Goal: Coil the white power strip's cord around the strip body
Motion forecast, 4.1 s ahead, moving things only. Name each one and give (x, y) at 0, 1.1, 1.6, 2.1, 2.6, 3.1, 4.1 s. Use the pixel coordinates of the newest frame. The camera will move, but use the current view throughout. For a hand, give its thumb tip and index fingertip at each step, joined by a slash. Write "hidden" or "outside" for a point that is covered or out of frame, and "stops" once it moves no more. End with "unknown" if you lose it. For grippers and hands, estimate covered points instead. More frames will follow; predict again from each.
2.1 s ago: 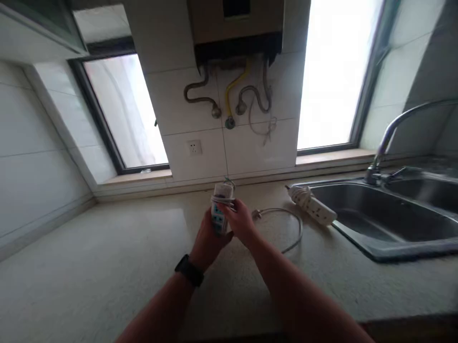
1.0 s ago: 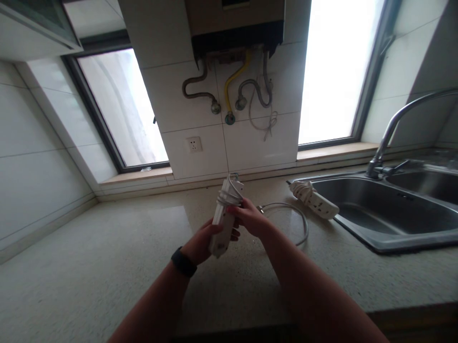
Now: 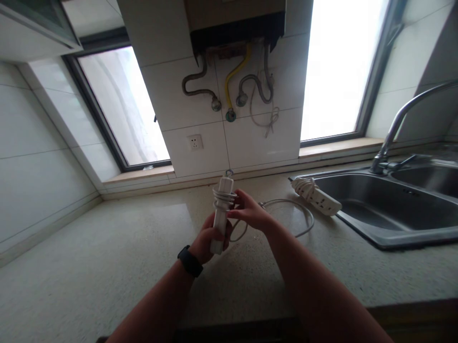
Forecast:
white power strip with blue sockets and cord: (222, 213) (214, 206) (222, 221) (230, 201) (222, 202) (224, 216) (225, 200)
left hand: (223, 237)/(228, 220) (221, 224)/(219, 211) (209, 245)/(228, 234) (229, 224)/(221, 202) (223, 226)/(219, 212) (227, 239)/(229, 221) (231, 228)/(219, 203)
right hand: (226, 215)/(231, 202) (228, 198)/(242, 202) (226, 220)/(220, 208) (226, 202)/(227, 198) (218, 214)/(219, 208) (227, 221)/(231, 217) (219, 210)/(224, 204)

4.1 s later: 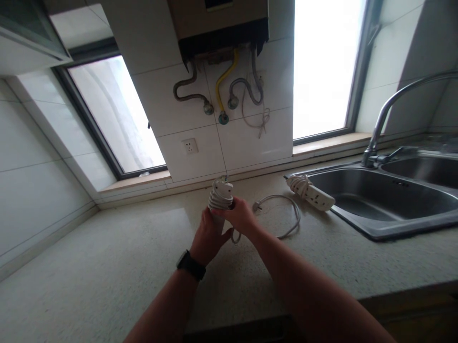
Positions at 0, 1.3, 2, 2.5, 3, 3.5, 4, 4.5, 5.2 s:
white power strip with blue sockets and cord: (220, 202) (215, 217) (216, 215) (183, 211) (185, 216) (194, 222) (194, 214) (205, 217) (219, 222)
left hand: (228, 229)/(215, 205) (217, 227)/(221, 218) (211, 212)/(227, 217) unknown
right hand: (214, 212)/(220, 206) (214, 220)/(215, 210) (211, 229)/(217, 212) (230, 230)/(233, 228) (294, 227)/(290, 227) (252, 208)/(254, 211) (202, 225)/(206, 223) (214, 216)/(217, 219) (224, 231)/(220, 226)

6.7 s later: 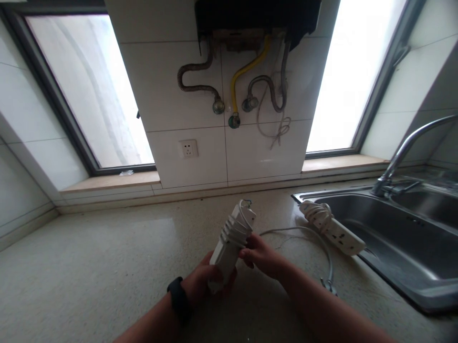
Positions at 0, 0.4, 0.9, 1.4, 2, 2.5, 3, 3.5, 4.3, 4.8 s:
white power strip with blue sockets and cord: (232, 246) (233, 256) (242, 235) (235, 238) (235, 238) (232, 234) (229, 242) (232, 252) (236, 239) (228, 238)
left hand: (223, 277)/(236, 263) (216, 275)/(240, 282) (241, 278)/(228, 237) (231, 279)/(233, 242) (231, 284)/(238, 253) (237, 265)/(234, 241) (230, 258)/(233, 249) (224, 267)/(239, 263) (239, 274)/(234, 244) (233, 279)/(232, 258)
right hand: (238, 257)/(236, 246) (241, 286)/(226, 250) (235, 251)/(240, 246) (235, 260)/(234, 243) (235, 260)/(233, 241) (230, 254)/(233, 233) (237, 257)/(230, 244) (240, 272)/(233, 244) (228, 265)/(230, 246) (237, 264)/(234, 249)

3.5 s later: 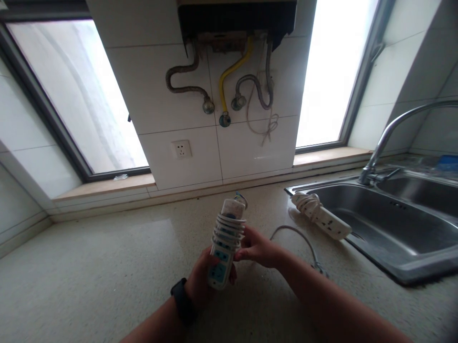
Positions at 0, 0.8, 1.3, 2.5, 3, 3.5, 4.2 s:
white power strip with blue sockets and cord: (226, 243) (230, 231) (222, 231) (225, 227) (226, 243) (233, 245) (219, 228)
left hand: (219, 256)/(233, 252) (234, 264)/(229, 236) (228, 268)/(227, 250) (233, 259)/(228, 234) (225, 281)/(235, 262) (226, 273)/(242, 265) (233, 259)/(228, 239)
right hand: (234, 260)/(227, 236) (223, 255)/(225, 238) (231, 253)/(229, 241) (221, 250)/(224, 236) (238, 266)/(226, 240) (237, 270)/(228, 247) (225, 257)/(222, 240)

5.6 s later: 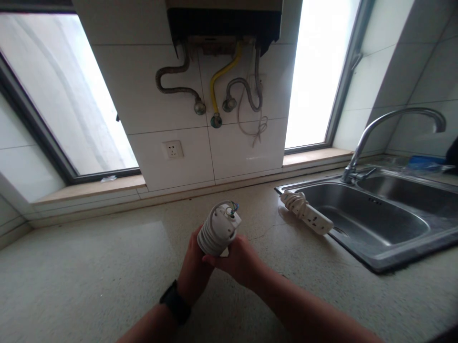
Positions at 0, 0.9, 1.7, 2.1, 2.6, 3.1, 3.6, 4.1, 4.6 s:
white power strip with blue sockets and cord: (218, 231) (209, 234) (216, 236) (213, 237) (217, 238) stops
left hand: (221, 254)/(209, 228) (210, 267)/(219, 257) (219, 272)/(226, 260) (218, 271)/(223, 264) (221, 273)/(225, 261) (220, 275)/(227, 261) (220, 273)/(226, 259) (223, 272)/(221, 257) (226, 270)/(222, 256)
right hand: (205, 261)/(211, 245) (238, 227)/(242, 221) (240, 211)/(242, 199) (245, 212)/(238, 205) (238, 214)/(243, 213) (237, 218)/(241, 215) (236, 217)/(240, 214) (236, 219)/(237, 217) (236, 228)/(236, 222)

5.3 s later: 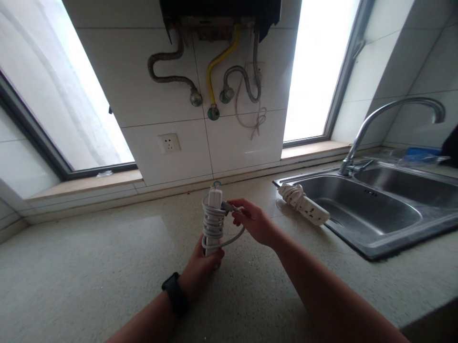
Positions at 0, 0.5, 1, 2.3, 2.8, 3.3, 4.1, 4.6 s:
white power strip with blue sockets and cord: (213, 224) (214, 225) (247, 265) (215, 217) (218, 227) (249, 269) (250, 295) (253, 293)
left hand: (225, 250)/(219, 240) (223, 259)/(220, 247) (227, 305)/(242, 267) (216, 240)/(207, 227) (214, 261)/(219, 228) unknown
right hand: (232, 214)/(228, 205) (233, 209)/(238, 206) (229, 236)/(227, 224) (235, 254)/(233, 244) (224, 241)/(228, 236) (221, 246)/(217, 227) (221, 259)/(205, 252) (217, 257)/(209, 251)

